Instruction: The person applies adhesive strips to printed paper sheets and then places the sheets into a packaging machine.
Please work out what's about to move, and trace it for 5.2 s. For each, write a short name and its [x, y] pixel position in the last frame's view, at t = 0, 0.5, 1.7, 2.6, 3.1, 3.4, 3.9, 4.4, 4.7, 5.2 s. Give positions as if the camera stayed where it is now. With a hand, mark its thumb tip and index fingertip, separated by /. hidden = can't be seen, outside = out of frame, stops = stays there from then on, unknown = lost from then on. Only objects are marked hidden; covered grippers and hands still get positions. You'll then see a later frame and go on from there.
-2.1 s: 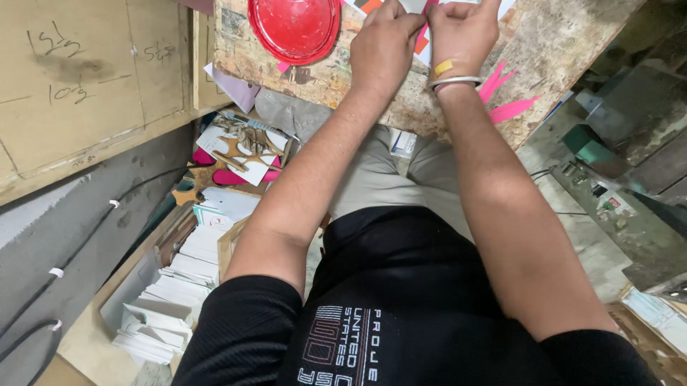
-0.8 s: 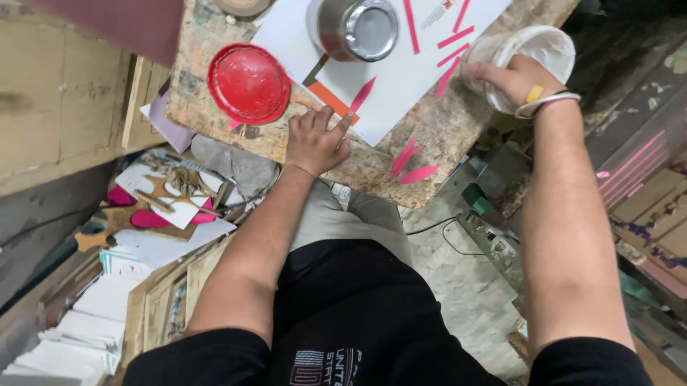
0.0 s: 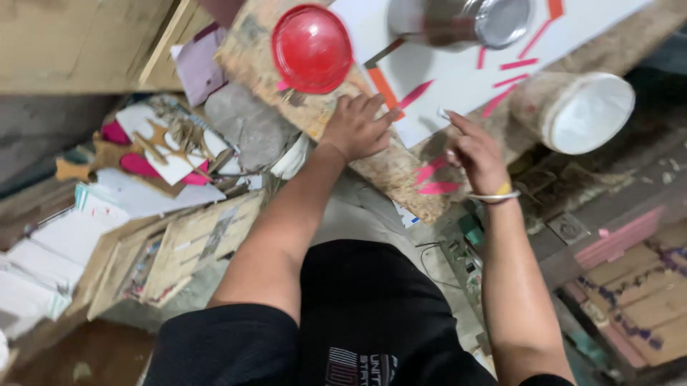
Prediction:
left hand: [384, 131]/[395, 109] [383, 131]/[392, 109] [383, 126]/[392, 105] [382, 126]/[391, 105] [382, 127]/[392, 104] [382, 133]/[394, 90] [380, 133]/[397, 86] [383, 133]/[395, 90] [382, 136]/[390, 94] [393, 108]/[398, 98]
right hand: [464, 138]/[448, 115] [406, 124]/[415, 91] [401, 129]/[423, 75] [411, 128]/[438, 68] [397, 132]/[422, 73] [383, 146]/[397, 90] [409, 137]/[461, 102] [402, 142]/[434, 107] [412, 136]/[429, 107] [405, 141]/[447, 104]

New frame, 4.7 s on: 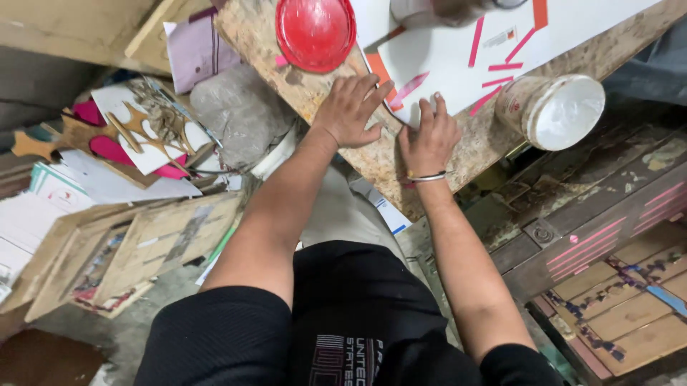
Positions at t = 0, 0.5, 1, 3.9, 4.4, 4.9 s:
pointed pink strip: [409, 88] [409, 88] [418, 80] hidden [541, 318] outside
steel water bottle: [451, 10] [451, 10] [451, 10] hidden outside outside
left hand: [377, 126]/[389, 82] [390, 98]/[395, 90] [397, 93]/[404, 87] unknown
right hand: [405, 130]/[424, 100] [401, 127]/[446, 89] [406, 88]/[423, 69] unknown

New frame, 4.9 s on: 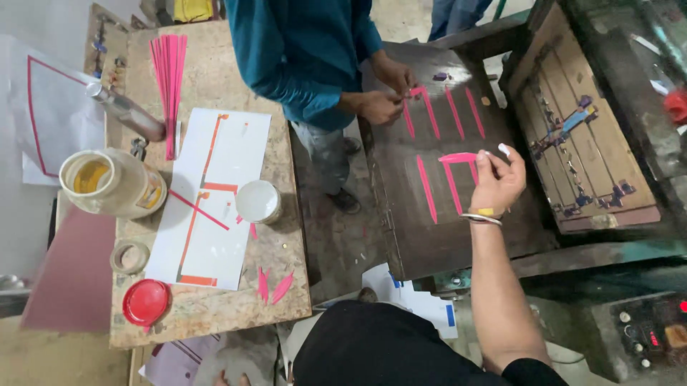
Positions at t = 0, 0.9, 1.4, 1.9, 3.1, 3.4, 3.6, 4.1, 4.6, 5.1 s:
pointed pink strip: [458, 158] [462, 130] [474, 181] [471, 225] [397, 259] [383, 269] [385, 273] [378, 250] [412, 244] [501, 203]
white sheet with orange print: [213, 195] [213, 195] [213, 195] [213, 195] [200, 239] [202, 237] [203, 236] [208, 194] stops
left hand: [249, 370]/[221, 364] [269, 381]/[250, 378] [248, 343]/[228, 343] [266, 227]/[218, 219] [224, 301]/[192, 280] [229, 303]/[202, 279] [230, 305]/[206, 280] [167, 300]/[117, 303] [188, 297]/[167, 293] unknown
right hand: [480, 156]/[502, 146] [491, 125]/[514, 115] [502, 180]/[507, 190] [497, 229]/[504, 227] [413, 259]/[422, 256] [399, 268]/[408, 265] [399, 272]/[408, 269] [394, 252]/[402, 247] [433, 247]/[431, 250] [529, 209]/[533, 210]

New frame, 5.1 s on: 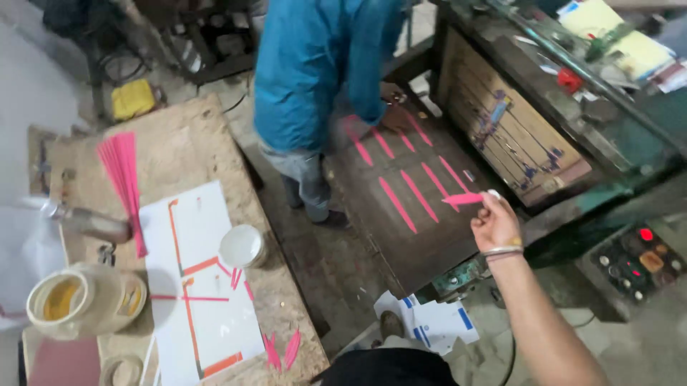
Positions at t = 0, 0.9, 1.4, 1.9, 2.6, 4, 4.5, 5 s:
pointed pink strip: [464, 198] [446, 133] [440, 126] [437, 120] [438, 119] [453, 111] [439, 112] [441, 110]
right hand: [488, 196]/[492, 196] [464, 126]/[469, 126] [458, 118]/[464, 122] [455, 112]/[458, 114] [456, 110]/[458, 111] [474, 107]/[475, 117] [462, 106]/[464, 108] [461, 106]/[465, 112]

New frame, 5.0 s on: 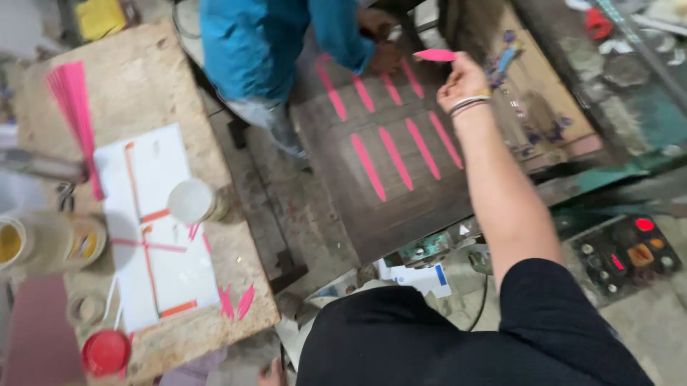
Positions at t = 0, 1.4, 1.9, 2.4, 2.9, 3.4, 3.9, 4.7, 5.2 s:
pointed pink strip: [435, 55] [425, 45] [368, 64] [352, 73] [348, 77] [321, 67] hidden hidden hidden
left hand: [274, 352]/[268, 358] [285, 359]/[276, 366] [285, 365]/[276, 371] [285, 371]/[277, 379] [275, 366]/[267, 372] [276, 371]/[263, 380] [243, 375]/[238, 381] [177, 351]/[176, 351] [220, 306]/[226, 302]
right hand: [461, 51]/[464, 61] [448, 40]/[452, 50] [388, 55]/[393, 62] [369, 63]/[372, 68] [364, 66]/[361, 71] [381, 62]/[361, 76] [288, 265]/[284, 245] [248, 290]/[252, 277] [232, 303]/[241, 289]

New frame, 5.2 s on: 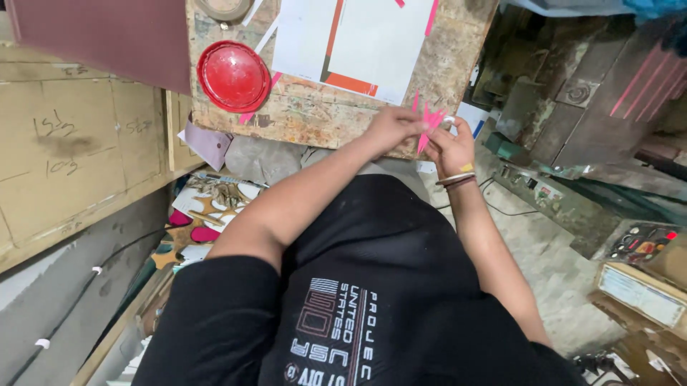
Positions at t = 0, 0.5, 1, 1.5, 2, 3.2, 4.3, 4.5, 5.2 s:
pointed pink strip: [427, 120] [400, 109] [386, 117] [381, 123] [382, 98] [358, 61] [364, 64] stops
left hand: [424, 126]/[421, 122] [408, 121]/[406, 124] [383, 104]/[377, 103] [363, 127]/[360, 125] [364, 119]/[363, 112] [350, 79]/[353, 72] [363, 112]/[361, 81] [365, 114]/[360, 84] [360, 114]/[355, 86]
right hand: [433, 130]/[447, 119] [436, 123]/[455, 107] [400, 134]/[407, 108] [383, 122]/[402, 97] [389, 97]/[396, 85] [364, 62]/[384, 50] outside outside [383, 104]/[369, 67]

